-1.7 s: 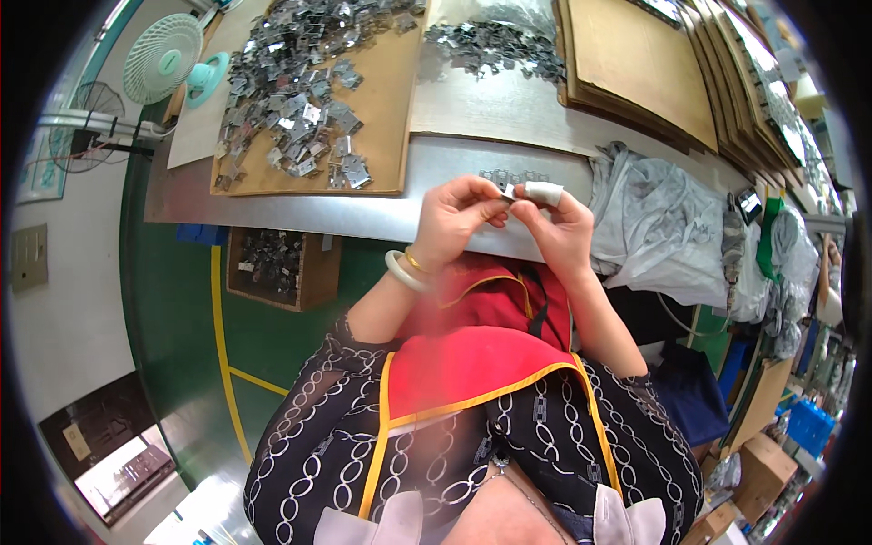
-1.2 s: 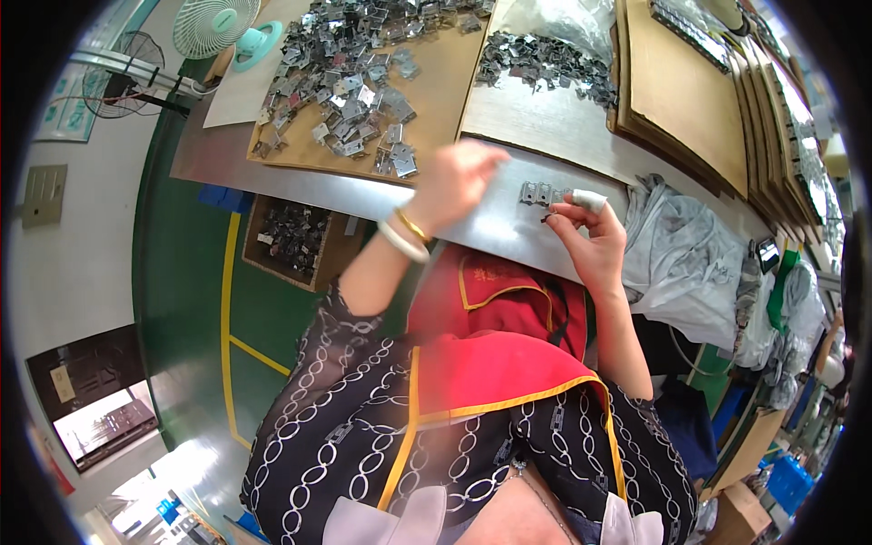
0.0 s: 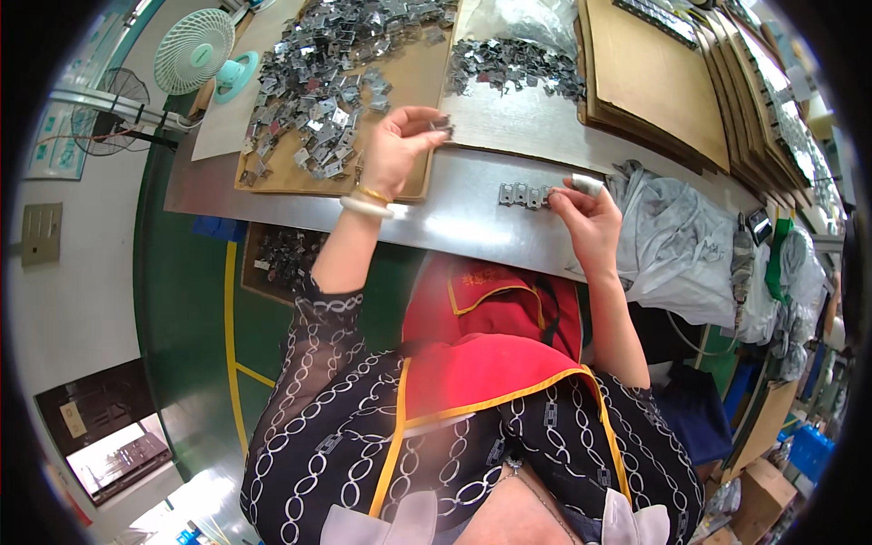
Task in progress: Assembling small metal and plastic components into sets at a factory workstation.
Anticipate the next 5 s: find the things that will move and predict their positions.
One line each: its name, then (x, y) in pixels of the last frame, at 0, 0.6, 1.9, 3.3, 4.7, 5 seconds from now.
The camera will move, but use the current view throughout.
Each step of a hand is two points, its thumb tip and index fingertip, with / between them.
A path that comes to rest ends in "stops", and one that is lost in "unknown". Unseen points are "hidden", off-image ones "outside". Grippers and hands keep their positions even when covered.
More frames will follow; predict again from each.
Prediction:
small metal clip: (550, 193) (524, 185) (531, 181) (534, 195) hidden hidden
square metal bracket: (443, 128) (514, 190) (528, 188) (537, 196) (500, 195) (499, 198)
left hand: (440, 133)/(436, 114) (510, 201)/(512, 179) (519, 202)/(518, 186) (520, 216)/(523, 202) (502, 184)/(492, 177) (485, 160)/(482, 147)
right hand: (553, 196)/(563, 180) (529, 187)/(548, 169) (533, 193)/(541, 185) (533, 203)/(546, 175) (513, 81)/(522, 75) (509, 133)/(507, 125)

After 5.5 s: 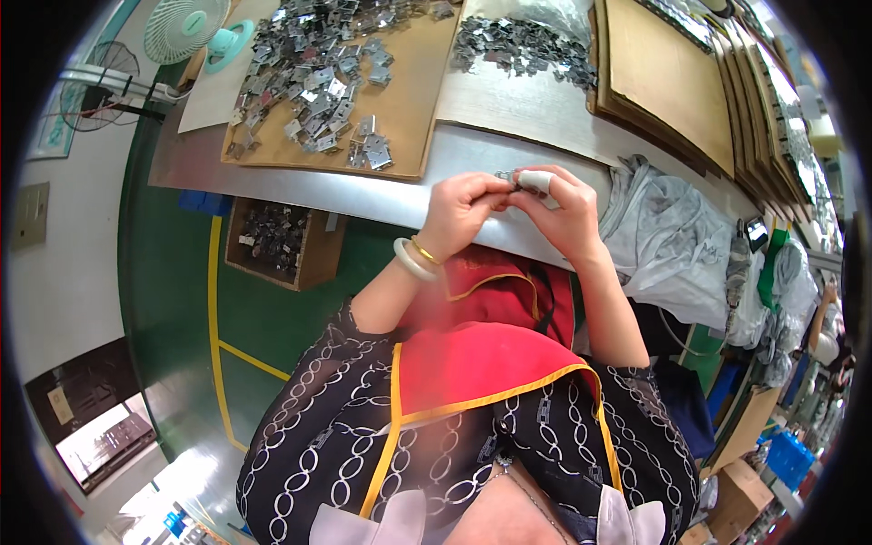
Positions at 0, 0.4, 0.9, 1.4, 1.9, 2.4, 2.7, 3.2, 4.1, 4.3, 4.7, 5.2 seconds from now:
small metal clip: (510, 192) (531, 195) (565, 184) (548, 176) (528, 167) (533, 166) (531, 185) (529, 221) hidden hidden hidden hidden
square metal bracket: hidden hidden hidden hidden (520, 172) (531, 169) (531, 185) (528, 222) (503, 182) stops
small metal clip: hidden hidden hidden hidden hidden hidden hidden hidden hidden (534, 77) (533, 150) (517, 178)
left hand: (499, 194)/(507, 185) (445, 116)/(443, 110) (406, 88)/(394, 86) (513, 176)/(514, 152) (519, 181)/(522, 161) (519, 185)/(523, 167) (516, 200)/(524, 186) (510, 233)/(528, 221) (502, 171)/(493, 159) (490, 160)/(486, 146) (531, 163)/(527, 151) (507, 179)/(509, 175)
right hand: (517, 195)/(520, 177) (531, 196)/(539, 171) (567, 185)/(579, 163) (545, 168)/(563, 145) (530, 171)/(550, 147) (529, 176)/(538, 151) (523, 192)/(535, 166) (517, 227)/(523, 211) (532, 68)/(532, 56) (542, 77)/(543, 67) (536, 165)/(538, 151) (534, 167)/(532, 152)

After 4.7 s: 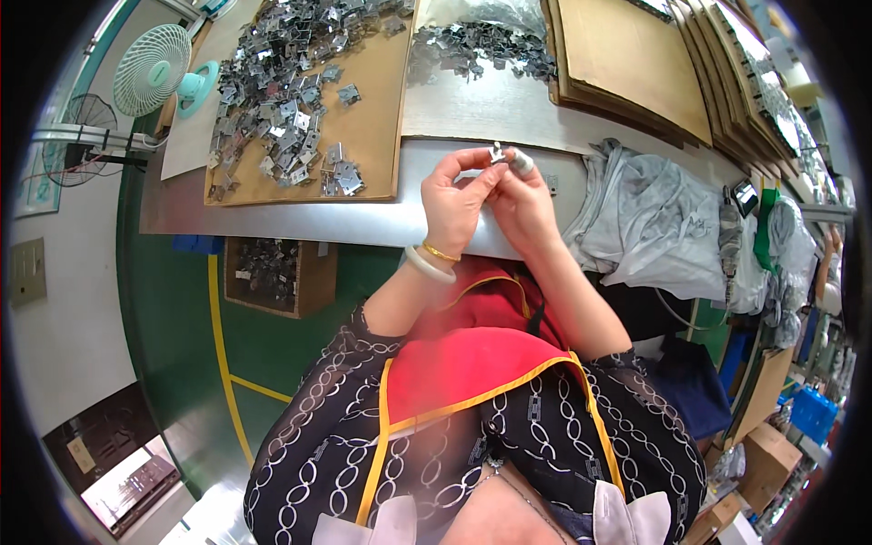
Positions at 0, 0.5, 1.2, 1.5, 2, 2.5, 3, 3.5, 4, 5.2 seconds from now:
small metal clip: (497, 153) (486, 182) (480, 186) (494, 189) (502, 182) (507, 178) (507, 171) (505, 189) (516, 192) (507, 151)
square metal bracket: (349, 94) (349, 94) (349, 94) (349, 94) (349, 94) (349, 94) (349, 94) (349, 94) (353, 94) (461, 149)
left hand: (496, 166)/(491, 154) (475, 186)/(476, 181) (470, 187)/(473, 187) (480, 187)/(483, 189) (490, 176)/(494, 179) (491, 174)/(494, 176) (492, 174)/(494, 169) (489, 195)/(496, 183) (355, 95)/(354, 78) (469, 161)/(465, 135)
right hand: (504, 167)/(503, 152) (501, 169)/(497, 154) (495, 187)/(500, 172) (506, 191)/(516, 184) (512, 186)/(522, 183) (511, 183)/(525, 183) (518, 185)/(522, 172) (508, 193)/(515, 171) (520, 197)/(530, 176) (512, 154)/(528, 138)

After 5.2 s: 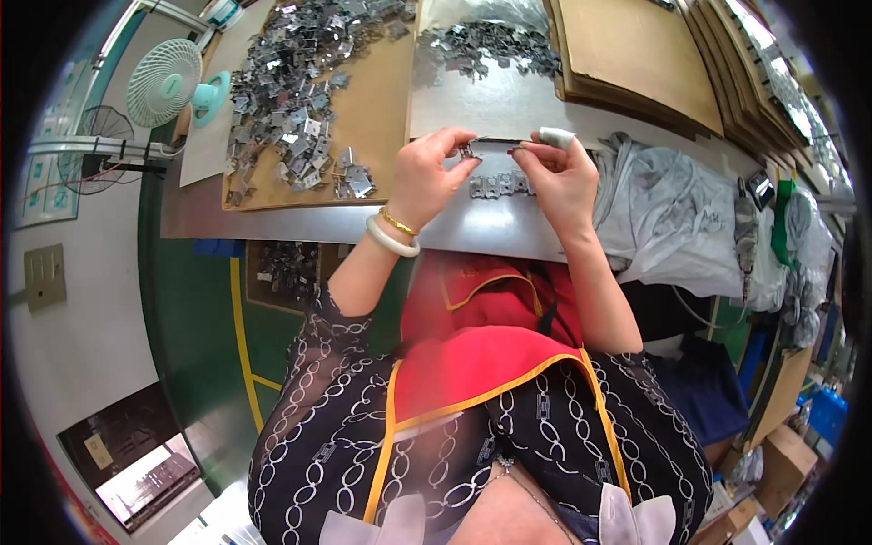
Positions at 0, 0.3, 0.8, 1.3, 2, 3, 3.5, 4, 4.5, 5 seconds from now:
small metal clip: (514, 150) (508, 162) (509, 161) (515, 179) (513, 247) hidden hidden hidden hidden hidden
square metal bracket: (466, 150) (495, 166) (504, 167) (515, 179) (512, 248) hidden hidden hidden hidden (470, 185)
small metal clip: hidden hidden hidden hidden hidden (486, 74) (507, 172) (498, 180) (501, 201) (514, 201)
left hand: (476, 161)/(470, 136) (499, 179)/(494, 156) (498, 181)/(498, 163) (502, 198)/(502, 184) (498, 262)/(509, 247) (467, 174)/(457, 156) (496, 193)/(509, 165) (502, 216)/(495, 196) (500, 208)/(497, 197) (365, 144)/(344, 148)
right hand: (519, 153)/(535, 136) (510, 163)/(528, 146) (511, 167)/(523, 147) (515, 184)/(525, 156) (506, 252)/(511, 236) (479, 79)/(487, 71) (507, 161)/(505, 157) (503, 184)/(497, 177) (502, 201)/(507, 178) (522, 199)/(529, 177)

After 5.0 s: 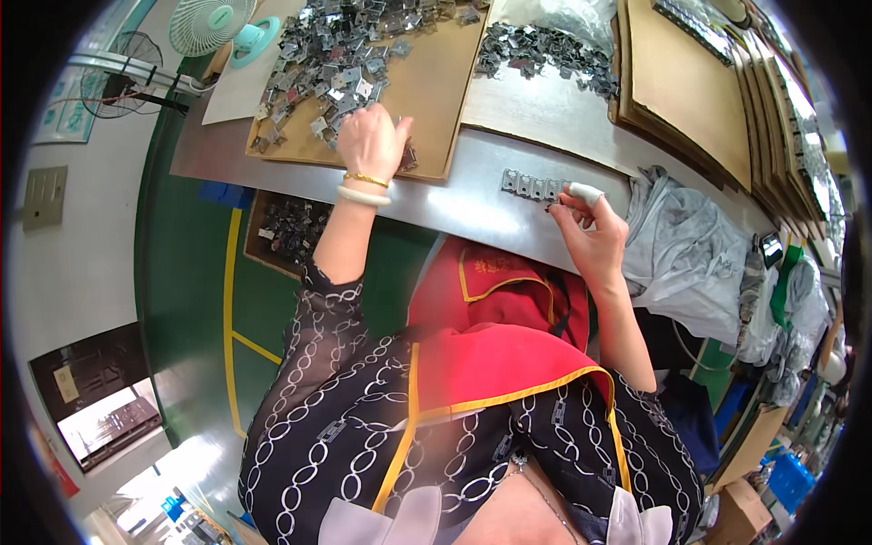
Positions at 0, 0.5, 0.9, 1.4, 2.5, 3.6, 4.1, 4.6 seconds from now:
small metal clip: (550, 207) (563, 188) (562, 184) (550, 184) (550, 185) (543, 254) hidden hidden
square metal bracket: hidden (474, 128) (528, 182) (534, 189) (545, 187) (542, 255) (488, 186) hidden
left hand: (410, 120)/(387, 119) (468, 141)/(464, 121) (520, 186)/(519, 162) (531, 200)/(530, 175) (538, 203)/(539, 188) (532, 269)/(541, 254) (490, 194)/(488, 176) (503, 173)/(492, 158)
right hand: (557, 207)/(569, 187) (567, 191)/(578, 176) (571, 183)/(582, 167) (558, 187)/(577, 173) (550, 194)/(560, 176) (535, 258)/(541, 243) (552, 151)/(561, 129) (535, 72)/(542, 68)

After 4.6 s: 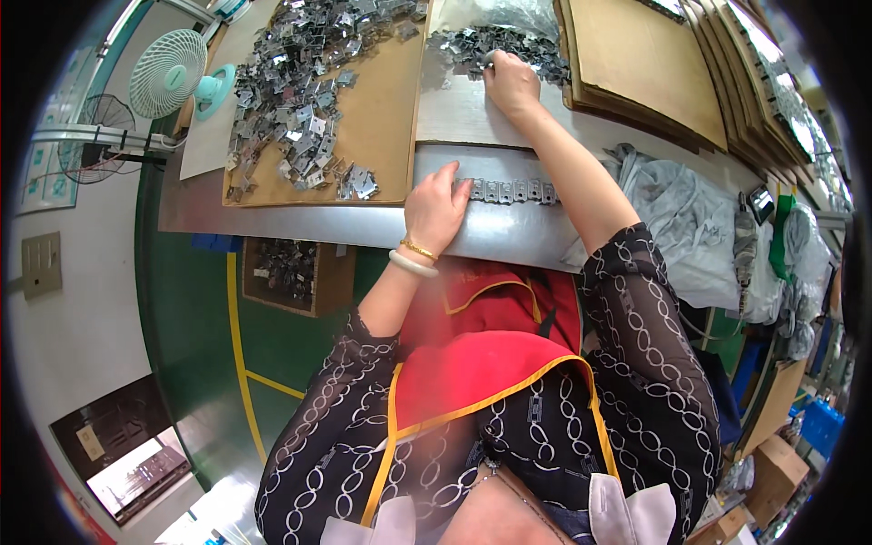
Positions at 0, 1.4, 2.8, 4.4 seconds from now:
small metal clip: (488, 68) (487, 198) (504, 213) (500, 180)
left hand: (469, 180)/(456, 167) (478, 206)/(480, 202) (487, 223)/(493, 214) (485, 200)/(482, 177)
right hand: (489, 70)/(496, 64) (500, 201)/(498, 175) (506, 217)/(512, 195) (508, 183)/(524, 161)

